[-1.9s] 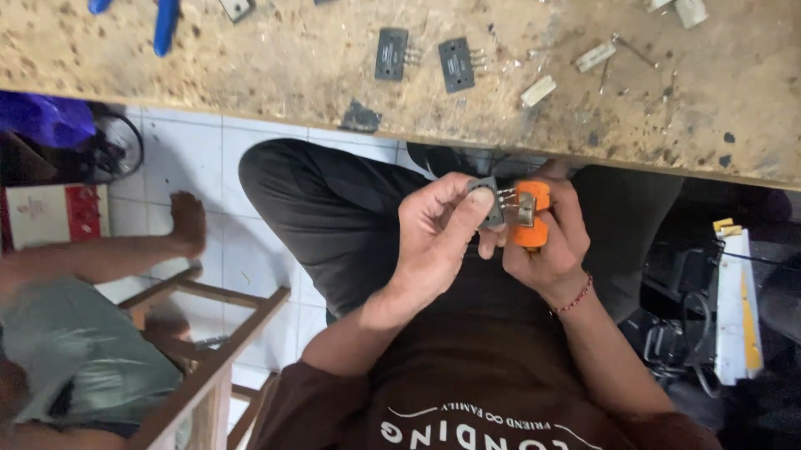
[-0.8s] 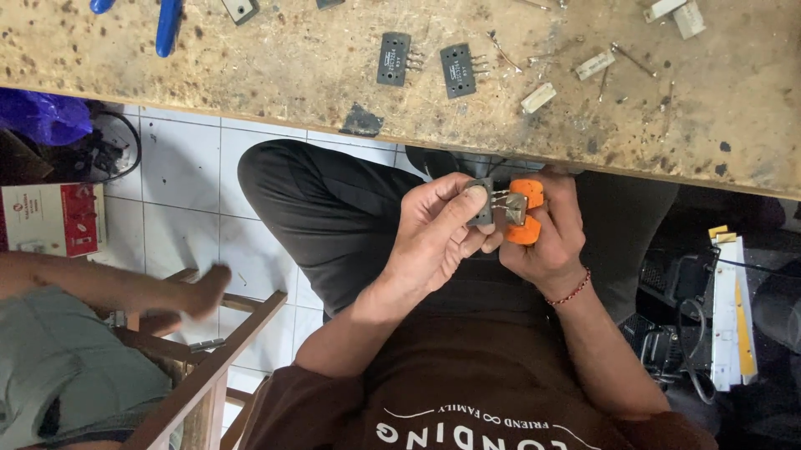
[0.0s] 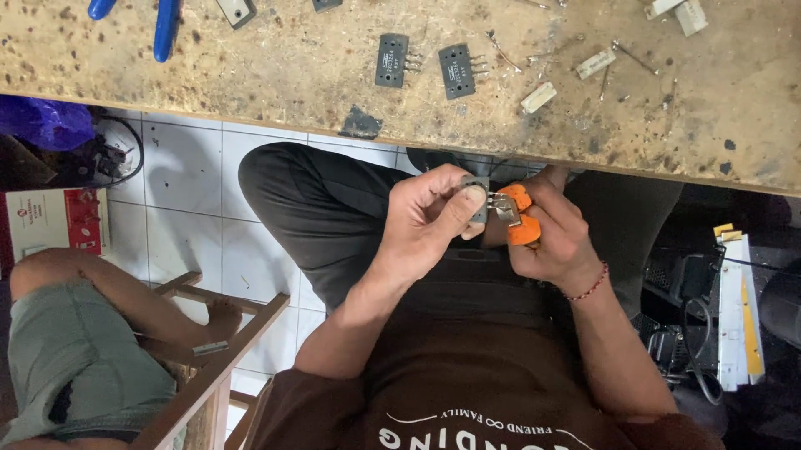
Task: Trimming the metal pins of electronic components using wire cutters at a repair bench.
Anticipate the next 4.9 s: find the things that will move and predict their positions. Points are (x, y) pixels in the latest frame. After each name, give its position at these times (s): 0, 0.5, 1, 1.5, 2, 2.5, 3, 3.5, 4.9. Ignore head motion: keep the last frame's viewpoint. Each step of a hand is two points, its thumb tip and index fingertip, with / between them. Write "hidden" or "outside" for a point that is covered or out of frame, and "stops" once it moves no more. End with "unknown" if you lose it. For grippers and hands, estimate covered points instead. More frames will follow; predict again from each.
orange-handled wire cutters: (519, 216) (522, 216) (524, 217) (527, 212) (501, 219) (499, 217) (489, 223) (490, 220) (485, 225)
black three-pin transistor: (476, 201) (479, 203) (490, 207) (458, 186) (449, 192) (449, 191) (443, 191) (446, 188) (433, 14)
left hand: (476, 192)/(486, 202) (479, 196)/(491, 203) (488, 203)/(502, 206) (458, 184)/(464, 191) (456, 187)/(461, 186) (452, 188)/(457, 180) (447, 190)/(450, 180) (449, 189)/(452, 181) outside
right hand: (517, 210)/(520, 226) (521, 208)/(515, 224) (516, 204)/(512, 208) (522, 226)/(498, 206) (506, 240)/(485, 216) (499, 244)/(482, 224) (497, 253)/(478, 242) (496, 251)/(480, 237) (494, 258)/(479, 248)

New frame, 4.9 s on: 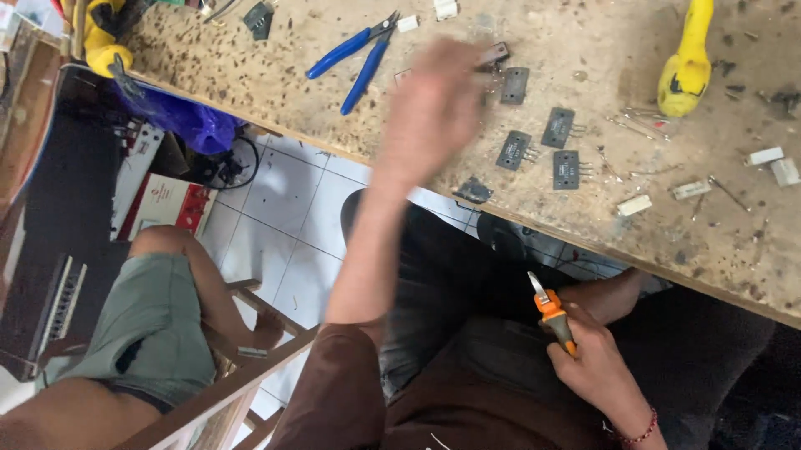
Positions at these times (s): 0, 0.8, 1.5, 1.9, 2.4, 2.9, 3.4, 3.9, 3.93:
orange-handled wire cutters: (551, 309) (543, 313) (560, 316) (587, 304) (591, 299) (616, 301) (600, 303) (563, 316) (563, 315)
transistor with silver metal back: hidden (441, 116) (530, 225) (556, 247) (560, 251) (475, 181) (479, 157) stops
left hand: (474, 86)/(502, 56) (451, 138)/(431, 88) (543, 245)/(523, 196) (573, 271)/(553, 222) (576, 271)/(563, 229) (491, 194)/(467, 166) (463, 138)/(468, 117) (441, 87)/(437, 37) (438, 88)/(435, 38)
right hand: (554, 343)/(540, 330) (548, 342)/(559, 347) (539, 331)/(533, 314) (560, 323)/(553, 299) (564, 314)/(559, 314) (588, 314)/(579, 309) (575, 316)/(563, 320) (542, 329)/(539, 313) (542, 329)/(538, 312)

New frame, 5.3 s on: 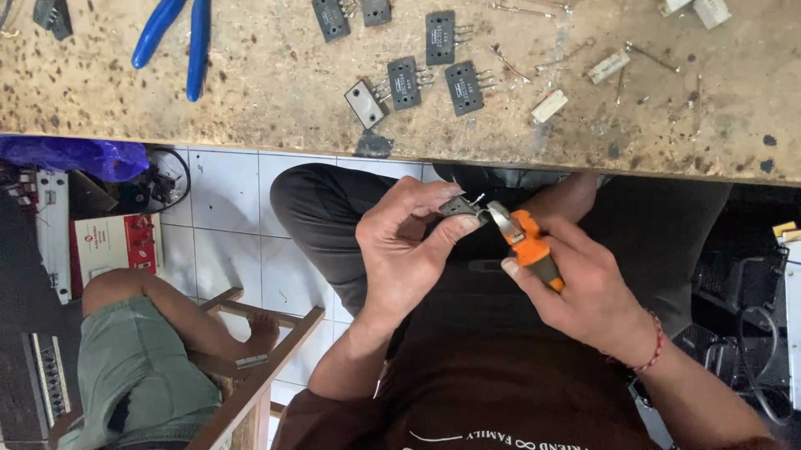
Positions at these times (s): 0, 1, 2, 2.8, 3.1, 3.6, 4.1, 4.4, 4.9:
orange-handled wire cutters: (528, 245) (537, 227) (528, 232) (519, 238) (518, 239) (520, 236) (512, 240) (507, 241) (529, 231)
left hand: (474, 219)/(458, 192) (480, 215)/(465, 195) (481, 218)/(462, 200) (479, 214)/(463, 195) (478, 215)/(461, 198) (475, 217)/(460, 198) (473, 215)/(458, 197) (468, 216)/(454, 198) (472, 211)/(473, 197)
right hand: (510, 265)/(527, 257) (540, 226)/(552, 225) (512, 262)/(519, 223) (502, 257)/(524, 278) (505, 261)/(524, 279) (512, 263)/(526, 280) (507, 260)/(526, 281) (498, 258)/(517, 277) (510, 245)/(522, 235)

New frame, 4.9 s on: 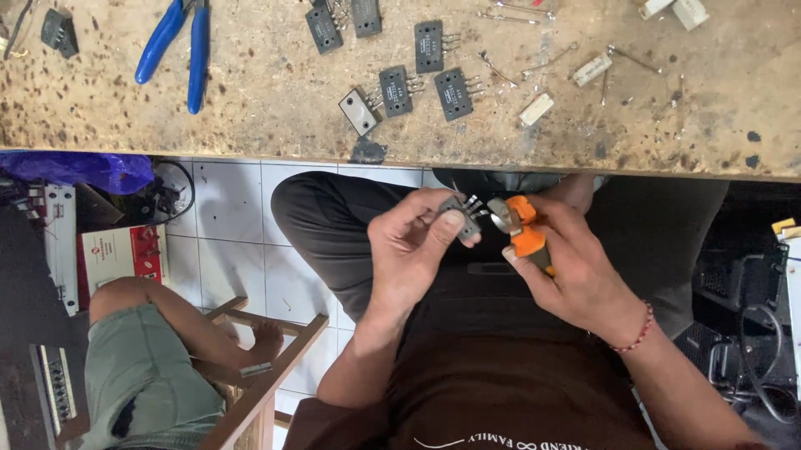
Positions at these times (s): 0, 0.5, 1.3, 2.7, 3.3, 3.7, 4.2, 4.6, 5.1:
black three-pin transistor: (459, 219) (473, 222) (470, 217) (469, 218) (452, 207) (462, 226) (476, 236) stops
left hand: (466, 212)/(467, 198) (479, 221)/(485, 200) (471, 214)/(481, 195) (466, 212)/(477, 193) (455, 205)/(456, 178) (462, 217)/(480, 198) (475, 228)/(497, 205) (476, 232)/(501, 212) (477, 235)/(499, 215)
right hand: (506, 245)/(518, 234) (513, 232)/(527, 237) (505, 232)/(530, 228) (509, 245)/(537, 244) (506, 246)/(525, 241) (513, 235)/(533, 229) (519, 224)/(529, 232) (513, 232)/(510, 219) (515, 229)/(521, 234)

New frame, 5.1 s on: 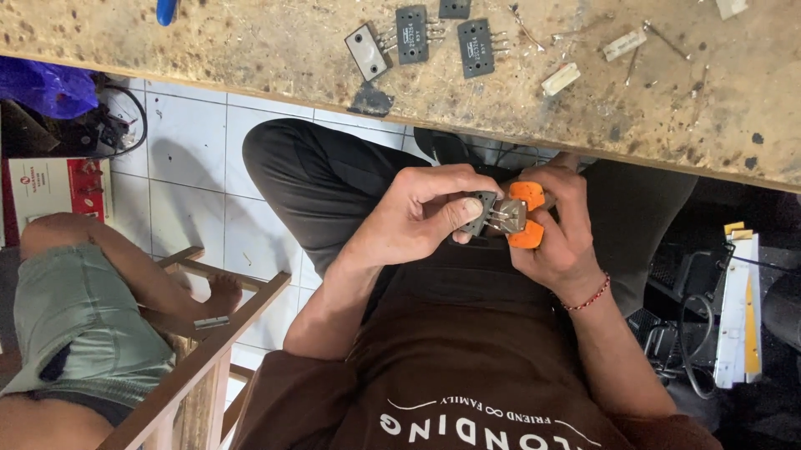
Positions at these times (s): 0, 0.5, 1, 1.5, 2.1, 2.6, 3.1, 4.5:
orange-handled wire cutters: (524, 217) (530, 214) (531, 218) (537, 194) (516, 210) (513, 210) (519, 200) (504, 210)
black three-pin transistor: (476, 212) (477, 207) (479, 188) (468, 164) (459, 181) (465, 185) (458, 168) (460, 202)
left hand: (480, 206)/(506, 187) (478, 201)/(503, 180) (477, 186)/(487, 156) (466, 166)/(459, 139) (460, 187)/(449, 171) (465, 189)/(455, 178) (452, 175)/(443, 155) (453, 202)/(476, 167)
right hand: (512, 204)/(517, 210) (516, 200)/(524, 206) (505, 225)/(516, 228) (513, 226)/(527, 229) (489, 245)/(521, 215) (492, 235)/(524, 216) (500, 229)/(523, 200) (502, 238)/(497, 197)

